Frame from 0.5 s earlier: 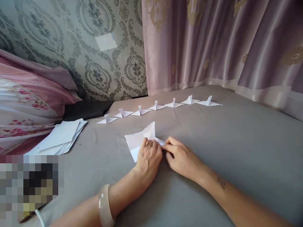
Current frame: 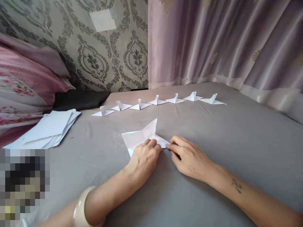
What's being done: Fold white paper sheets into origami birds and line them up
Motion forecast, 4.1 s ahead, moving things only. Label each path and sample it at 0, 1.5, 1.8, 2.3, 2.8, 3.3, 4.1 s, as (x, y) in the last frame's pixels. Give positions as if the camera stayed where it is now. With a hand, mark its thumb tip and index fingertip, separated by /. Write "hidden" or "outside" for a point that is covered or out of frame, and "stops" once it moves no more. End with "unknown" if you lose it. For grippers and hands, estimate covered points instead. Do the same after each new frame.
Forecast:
left hand: (157, 150)/(157, 154) (159, 140)/(153, 146) (159, 141)/(154, 146) (159, 140)/(154, 146) (158, 140)/(153, 146) (156, 144)/(163, 146) (157, 145)/(165, 144)
right hand: (175, 152)/(165, 150) (170, 143)/(171, 148) (176, 143)/(173, 145) (171, 142)/(169, 147) (170, 142)/(170, 148) (171, 143)/(171, 147) (179, 146)/(168, 145)

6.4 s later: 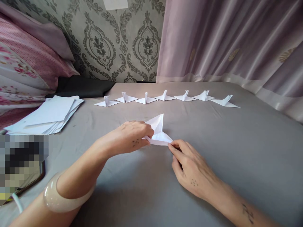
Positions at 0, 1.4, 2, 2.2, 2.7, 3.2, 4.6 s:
partly folded white origami paper: (154, 132) (153, 132) (154, 132) (154, 132) (154, 133) (181, 126) (165, 124)
left hand: (147, 141)/(147, 142) (147, 137)/(137, 143) (151, 137)/(151, 135) (150, 139)/(151, 139) (145, 140)/(146, 142) (161, 129)/(163, 133) (145, 137)/(148, 138)
right hand: (178, 158)/(167, 149) (157, 159)/(158, 143) (155, 160)/(154, 143) (157, 159)/(159, 145) (173, 155)/(174, 160) (204, 147)/(213, 162) (161, 133)/(169, 139)

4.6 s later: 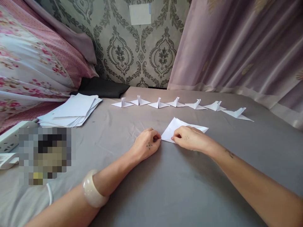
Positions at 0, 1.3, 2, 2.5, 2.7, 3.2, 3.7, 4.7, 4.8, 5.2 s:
left hand: (158, 140)/(160, 141) (159, 137)/(162, 136) (168, 152)/(165, 147) (164, 147)/(161, 149) (169, 146)/(171, 148) (174, 151)/(173, 146) (176, 152)/(176, 142) (175, 155)/(178, 145) (173, 151)/(177, 145) (174, 138)/(168, 141)
right hand: (175, 138)/(182, 144) (176, 141)/(176, 140) (176, 141)/(178, 140) (175, 141)/(178, 140) (176, 141)/(177, 140) (202, 127)/(205, 136) (194, 148)/(193, 154) (188, 150)/(180, 142) (188, 151)/(180, 143) (186, 153)/(178, 144)

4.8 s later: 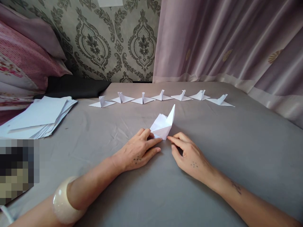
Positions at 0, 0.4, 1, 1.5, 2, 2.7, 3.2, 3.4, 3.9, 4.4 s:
left hand: (158, 149)/(162, 141) (157, 135)/(153, 138) (154, 132)/(150, 138) (148, 133)/(149, 131) (140, 131)/(143, 128) (144, 141)/(149, 142) (149, 141)/(152, 142) (146, 136)/(149, 137) (150, 133)/(147, 137) (146, 135)/(145, 140)
right hand: (174, 145)/(166, 138) (171, 148)/(164, 139) (177, 145)/(165, 136) (167, 149)/(159, 138) (157, 150)/(157, 145) (167, 139)/(163, 137) (168, 143)/(161, 140) (168, 142)/(161, 140) (169, 143)/(162, 142) (165, 146)/(163, 147)

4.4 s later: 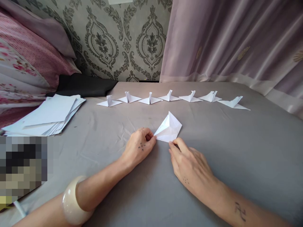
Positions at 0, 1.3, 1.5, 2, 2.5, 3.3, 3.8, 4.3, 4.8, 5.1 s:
left hand: (154, 138)/(152, 142) (155, 147)/(168, 144) (158, 146)/(169, 143) (162, 148)/(171, 142) (161, 148)/(172, 143) (173, 162)/(176, 151) (173, 164)/(175, 152) (173, 163)/(177, 155) (173, 162)/(176, 156) (174, 162)/(176, 158)
right hand: (174, 151)/(171, 151) (189, 143)/(185, 144) (188, 145)/(178, 137) (179, 149)/(177, 135) (181, 157)/(172, 144) (190, 138)/(179, 139) (184, 133)/(178, 135) (179, 132)/(176, 134) stops

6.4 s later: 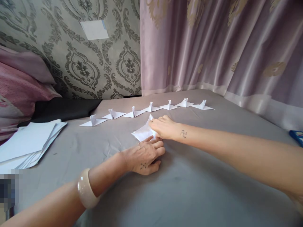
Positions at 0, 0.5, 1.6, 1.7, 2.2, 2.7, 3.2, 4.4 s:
partly folded white origami paper: (148, 131) (149, 133) (148, 137) (148, 138) (147, 139) (148, 139) (148, 140) (155, 134)
left hand: (158, 163)/(158, 160) (160, 167)/(161, 163) (160, 168)/(160, 162) (160, 168)/(161, 162) (161, 168)/(163, 159) (159, 165)/(162, 161) (145, 152)/(150, 152) (136, 150)/(147, 141)
right hand: (159, 134)/(153, 128) (158, 136)/(152, 126) (168, 142)/(158, 139) (168, 142)/(158, 140) (170, 146)/(158, 146) (171, 147)/(157, 150) (174, 153)/(156, 157) (164, 152)/(168, 153)

